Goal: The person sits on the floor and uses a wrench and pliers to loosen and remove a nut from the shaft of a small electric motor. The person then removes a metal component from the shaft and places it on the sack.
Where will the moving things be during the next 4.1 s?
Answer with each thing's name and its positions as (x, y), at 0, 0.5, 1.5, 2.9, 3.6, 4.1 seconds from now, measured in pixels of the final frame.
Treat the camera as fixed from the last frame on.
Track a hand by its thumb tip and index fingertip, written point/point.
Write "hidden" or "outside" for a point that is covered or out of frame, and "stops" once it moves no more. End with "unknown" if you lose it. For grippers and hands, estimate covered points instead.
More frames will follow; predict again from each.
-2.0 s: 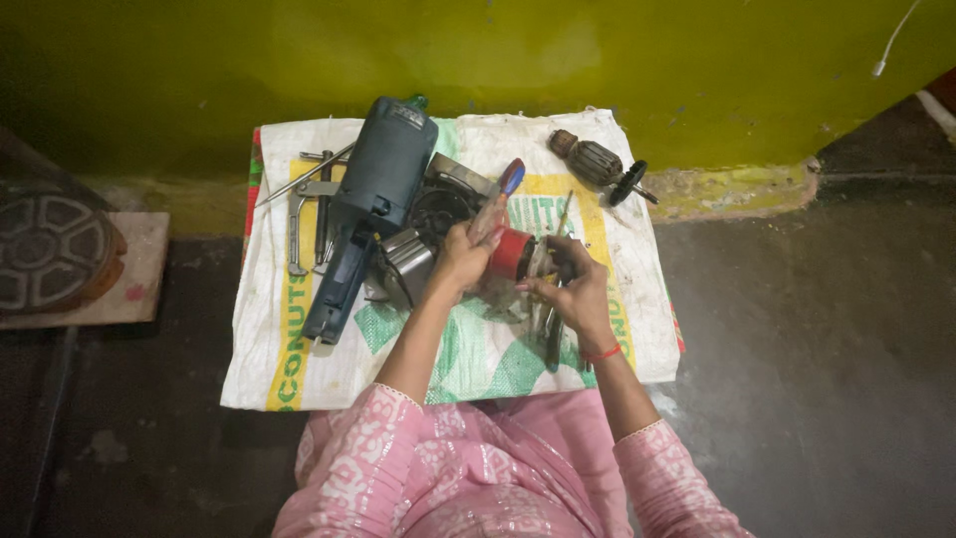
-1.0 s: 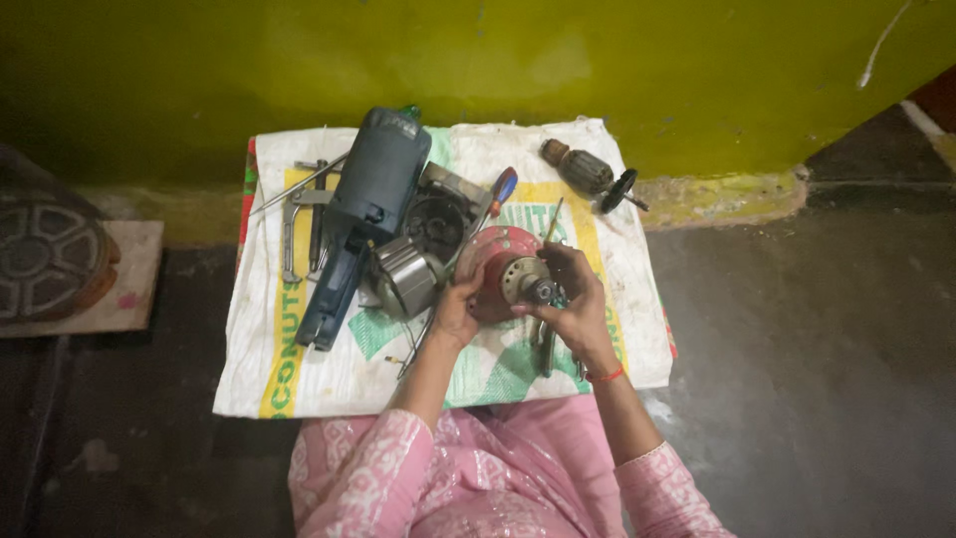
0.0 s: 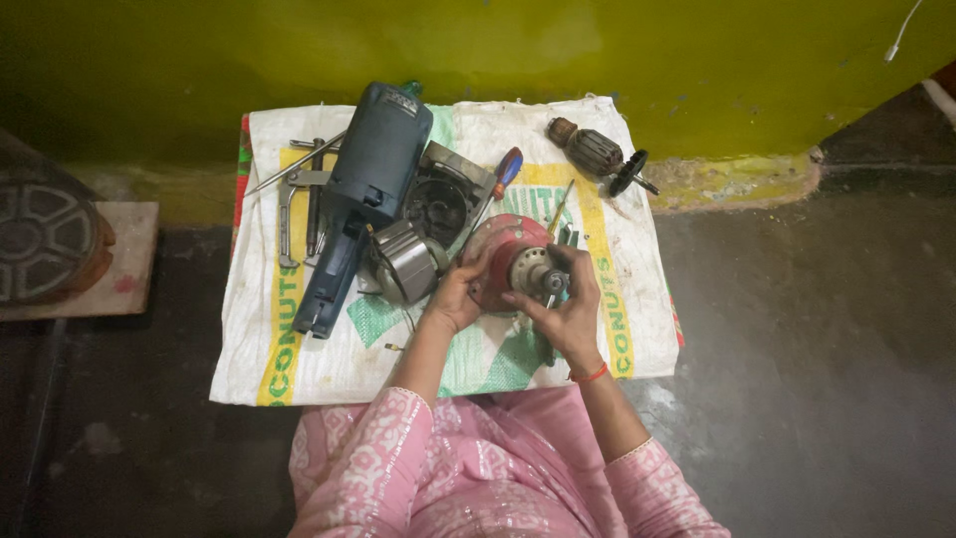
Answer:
green-handled pliers: (548, 341) (548, 341) (548, 341) (548, 341) (548, 341) (559, 312)
left hand: (484, 252)/(493, 227) (489, 254)/(496, 225) (498, 272)/(507, 243) (491, 257)/(496, 224) (486, 252)/(496, 227) (482, 249)/(496, 237)
right hand: (507, 298)/(550, 250) (518, 303)/(543, 247) (558, 322)/(560, 300) (516, 303)/(540, 238) (521, 299)/(568, 237) (531, 330)/(575, 289)

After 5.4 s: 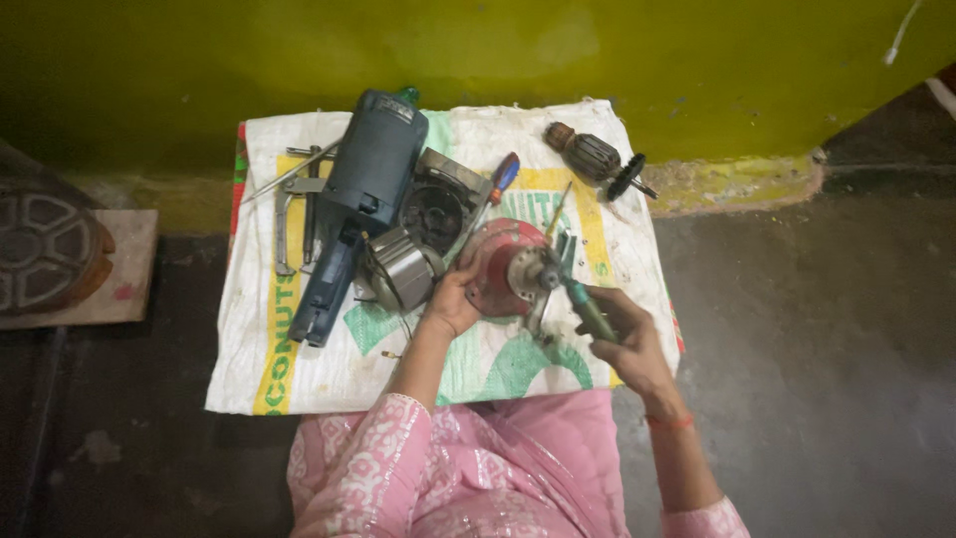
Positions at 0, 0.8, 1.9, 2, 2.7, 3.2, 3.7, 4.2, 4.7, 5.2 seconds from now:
green-handled pliers: (584, 303) (595, 278) (549, 307) (551, 303) (541, 299) (604, 272) (586, 283) (578, 293) stops
left hand: (476, 255)/(489, 238) (477, 259)/(488, 238) (469, 251)/(488, 237) (470, 252)/(491, 236) (473, 254)/(485, 237) (473, 251)/(488, 234) (473, 254)/(487, 238) (478, 256)/(494, 232) (504, 278)/(497, 230) (505, 279)/(497, 226)
right hand: (593, 349)/(582, 289) (588, 333)/(600, 274) (567, 351)/(567, 311) (563, 344)/(558, 307) (549, 339)/(553, 331) (594, 322)/(588, 299) (584, 317)/(592, 313) (493, 291)/(522, 225) (499, 293)/(519, 233) (500, 291)/(519, 233)

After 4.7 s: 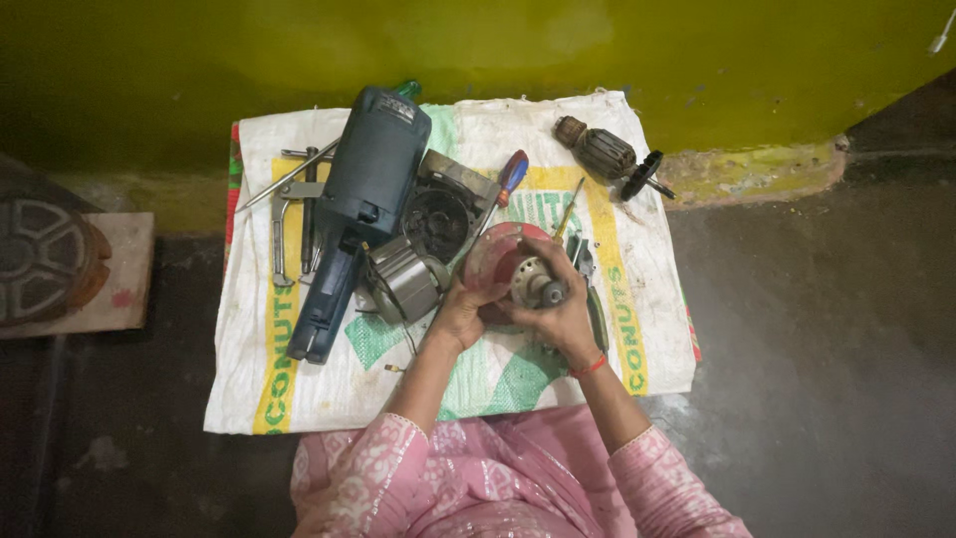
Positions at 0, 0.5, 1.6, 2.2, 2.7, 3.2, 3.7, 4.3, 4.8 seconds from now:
left hand: (507, 290)/(500, 236) (508, 291)/(499, 232) (503, 274)/(493, 230) (499, 268)/(458, 246) (522, 288)/(517, 241) (535, 307)/(514, 244) (535, 308)/(511, 240) (541, 312)/(509, 242) (519, 281)/(511, 232)
right hand: (502, 306)/(523, 243) (503, 304)/(523, 241) (502, 298)/(525, 248) (506, 292)/(526, 253) (506, 287)/(527, 257) (533, 315)/(519, 237) (531, 266)/(518, 252) (536, 262)/(523, 246) (535, 257)/(523, 239)

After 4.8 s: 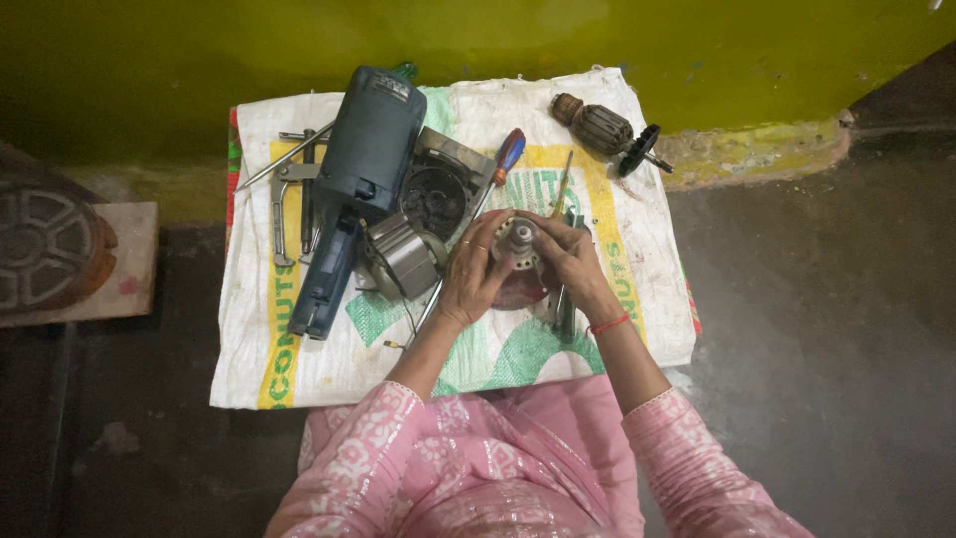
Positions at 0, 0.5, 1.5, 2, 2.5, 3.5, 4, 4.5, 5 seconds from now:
left hand: (516, 254)/(508, 208) (508, 250)/(506, 210) (525, 264)/(511, 213) (529, 267)/(512, 214) (534, 271)/(511, 216) (541, 289)/(517, 232) stops
right hand: (532, 234)/(520, 217) (551, 226)/(522, 223) (543, 235)/(525, 223) (537, 239)/(524, 219) (544, 240)/(529, 232) (550, 239)/(530, 237) (546, 243)/(527, 227) stops

